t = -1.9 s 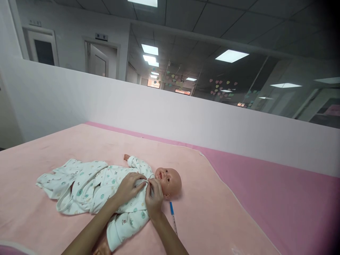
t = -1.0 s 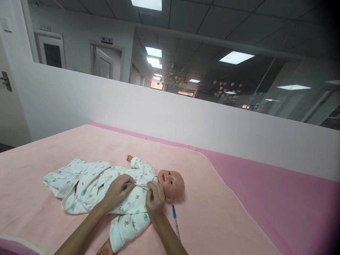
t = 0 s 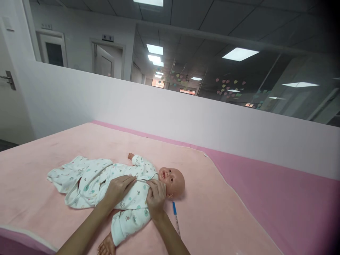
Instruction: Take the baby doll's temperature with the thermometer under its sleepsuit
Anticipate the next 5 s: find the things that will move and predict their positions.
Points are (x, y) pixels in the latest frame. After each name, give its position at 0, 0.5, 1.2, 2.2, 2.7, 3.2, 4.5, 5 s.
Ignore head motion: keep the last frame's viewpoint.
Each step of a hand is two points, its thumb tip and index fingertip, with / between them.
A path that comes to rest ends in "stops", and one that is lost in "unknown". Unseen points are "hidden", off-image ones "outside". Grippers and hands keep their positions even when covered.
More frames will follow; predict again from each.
left hand: (134, 182)/(137, 178) (122, 186)/(124, 183) (121, 185)/(125, 180) (119, 181)/(122, 173) (149, 187)/(151, 180) (140, 165)/(142, 167) (139, 164)/(142, 162) (138, 173)/(141, 163)
right hand: (154, 186)/(147, 183) (155, 186)/(148, 183) (154, 186)/(148, 183) (160, 193)/(156, 185) unknown

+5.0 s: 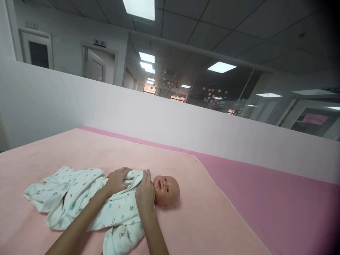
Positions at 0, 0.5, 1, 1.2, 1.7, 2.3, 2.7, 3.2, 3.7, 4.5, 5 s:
left hand: (131, 182)/(134, 171) (129, 189)/(134, 170) (132, 181)/(134, 170) stops
right hand: (144, 185)/(143, 173) (142, 193)/(137, 177) (144, 201)/(142, 196) (144, 200)/(141, 199) (148, 195)/(144, 193) (176, 175)/(169, 175) (172, 183)/(171, 179) stops

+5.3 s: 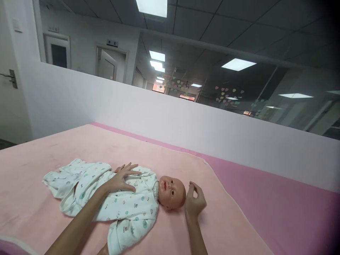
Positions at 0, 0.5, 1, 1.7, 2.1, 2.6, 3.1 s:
thermometer with blue tip: hidden hidden hidden hidden (163, 188) (155, 193) (155, 197)
left hand: (136, 190)/(141, 173) (137, 183)/(138, 182) (135, 172)/(136, 175) (138, 178)/(137, 180) (142, 188)/(144, 188) (137, 189)/(140, 186) (137, 196)/(141, 191)
right hand: (190, 184)/(188, 183) (147, 197)/(141, 190) (151, 187)/(146, 184) (149, 178)/(146, 180) (171, 187)/(169, 188) (174, 197)/(169, 197) (175, 203)/(171, 197)

